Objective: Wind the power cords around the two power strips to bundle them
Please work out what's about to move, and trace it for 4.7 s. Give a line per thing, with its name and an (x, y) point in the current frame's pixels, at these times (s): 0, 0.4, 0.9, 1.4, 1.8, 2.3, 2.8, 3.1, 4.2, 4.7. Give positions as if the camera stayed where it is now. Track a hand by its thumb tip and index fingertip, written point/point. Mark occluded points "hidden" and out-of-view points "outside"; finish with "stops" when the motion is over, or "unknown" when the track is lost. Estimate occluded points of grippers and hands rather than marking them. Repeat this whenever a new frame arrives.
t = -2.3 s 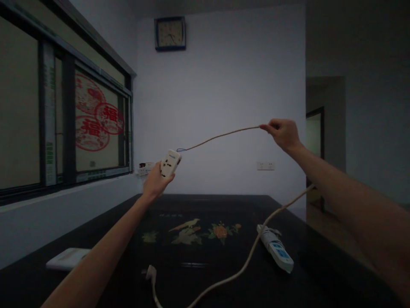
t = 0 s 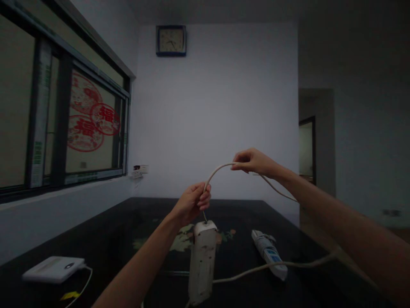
white power strip with cream cord: (202, 261) (190, 271) (212, 277) (206, 304) (201, 297) (208, 286) (199, 286) (200, 294) (205, 298) (207, 301)
left hand: (209, 184)/(208, 192) (214, 199)/(212, 207) (207, 213)/(216, 228) (197, 304)/outside (207, 301)/(198, 272) (210, 284)/(207, 269) (180, 274)/(209, 282) (203, 292)/(208, 282) (207, 298)/(213, 291) (210, 299)/(216, 293)
right hand: (228, 170)/(235, 172) (245, 171)/(246, 176) (222, 144)/(223, 150) (241, 144)/(242, 150) (244, 163)/(246, 166) (247, 232)/(245, 231) outside outside unknown

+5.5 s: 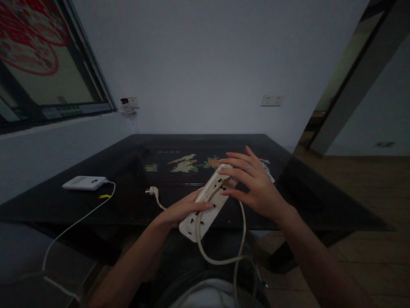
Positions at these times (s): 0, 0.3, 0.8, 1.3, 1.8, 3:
white power strip with cream cord: (208, 203) (209, 209) (218, 192) (219, 192) (221, 195) (233, 180)
left hand: (213, 204)/(218, 193) (218, 212)/(221, 208) (213, 198)/(213, 188) (210, 197)/(209, 191) (213, 199)/(212, 191) (201, 205)/(204, 224)
right hand: (221, 189)/(218, 173) (220, 205)/(223, 189) (219, 191)/(233, 182) (248, 182)/(240, 171) (233, 194)/(228, 185) (233, 171)/(233, 184)

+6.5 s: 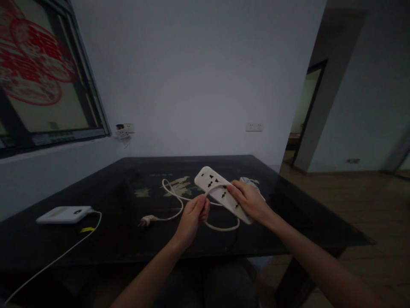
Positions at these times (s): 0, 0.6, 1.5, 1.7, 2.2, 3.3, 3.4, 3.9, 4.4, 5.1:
white power strip with cream cord: (224, 194) (226, 194) (226, 196) (225, 197) (228, 197) (224, 243) (226, 253) (231, 221) (234, 194) (232, 189)
left hand: (206, 196)/(205, 211) (199, 197)/(201, 209) (205, 198)/(209, 208) (205, 199)/(210, 209) (209, 211)/(211, 225) unknown
right hand: (227, 186)/(231, 196) (231, 186)/(234, 199) (228, 191)/(231, 199) (228, 194)/(230, 200) (232, 191)/(230, 201) (235, 240)/(225, 245) (230, 251)/(228, 252) (225, 221)/(234, 216) (232, 192)/(239, 192) (233, 184)/(234, 190)

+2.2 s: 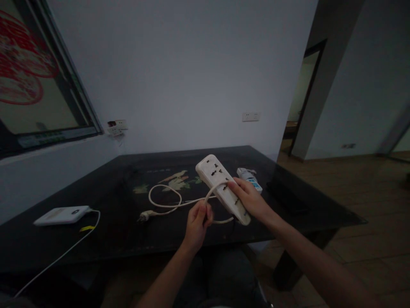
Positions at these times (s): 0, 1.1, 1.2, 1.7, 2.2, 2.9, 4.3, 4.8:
white power strip with cream cord: (223, 188) (217, 233) (220, 243) (227, 211) (230, 185) (228, 179) (215, 199) (220, 198)
right hand: (226, 182)/(226, 191) (227, 231)/(219, 235) (223, 241)/(222, 241) (222, 212)/(231, 206) (228, 183)/(235, 182) (228, 174)/(230, 180) (221, 197)/(214, 202) (229, 199)/(222, 207)

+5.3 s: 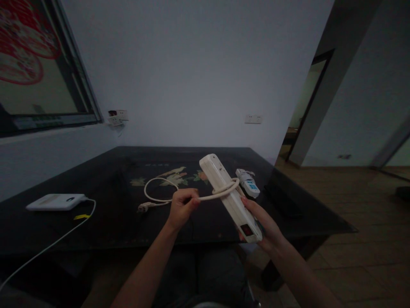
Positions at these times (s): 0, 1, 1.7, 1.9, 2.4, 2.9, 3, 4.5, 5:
white power strip with cream cord: (230, 198) (229, 261) (220, 234) (227, 207) (234, 183) (231, 183) (230, 184) (221, 205) (223, 210)
left hand: (198, 199)/(192, 209) (210, 179)/(202, 191) (234, 177)/(212, 178) (228, 172)/(210, 177) (218, 192)/(219, 188) (219, 196)/(219, 202) (218, 196)/(218, 202) (207, 205)/(208, 215) (199, 210)/(202, 222)
right hand: (236, 198)/(234, 208) (242, 254)/(228, 247) (224, 236)/(232, 233) (231, 208)/(238, 209) (239, 185)/(242, 188) (237, 186)/(234, 189) (236, 187)/(234, 190) (225, 205)/(222, 212) (227, 209)/(217, 222)

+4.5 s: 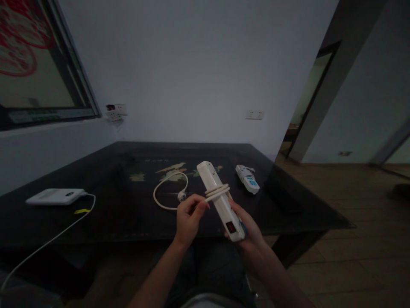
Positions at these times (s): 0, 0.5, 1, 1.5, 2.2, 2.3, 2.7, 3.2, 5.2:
white power strip with cream cord: (220, 200) (222, 205) (224, 209) (220, 235) (221, 212) (223, 202) (227, 179) (228, 182) (212, 224)
left hand: (206, 201)/(207, 210) (198, 206)/(201, 218) unknown
right hand: (225, 200)/(221, 207) (227, 204)/(217, 218) (229, 208)/(219, 222) (232, 227)/(224, 229) (226, 215)/(232, 214) (228, 202)/(233, 203) (231, 182)/(235, 186) (233, 183)/(236, 190) (231, 221)/(223, 218)

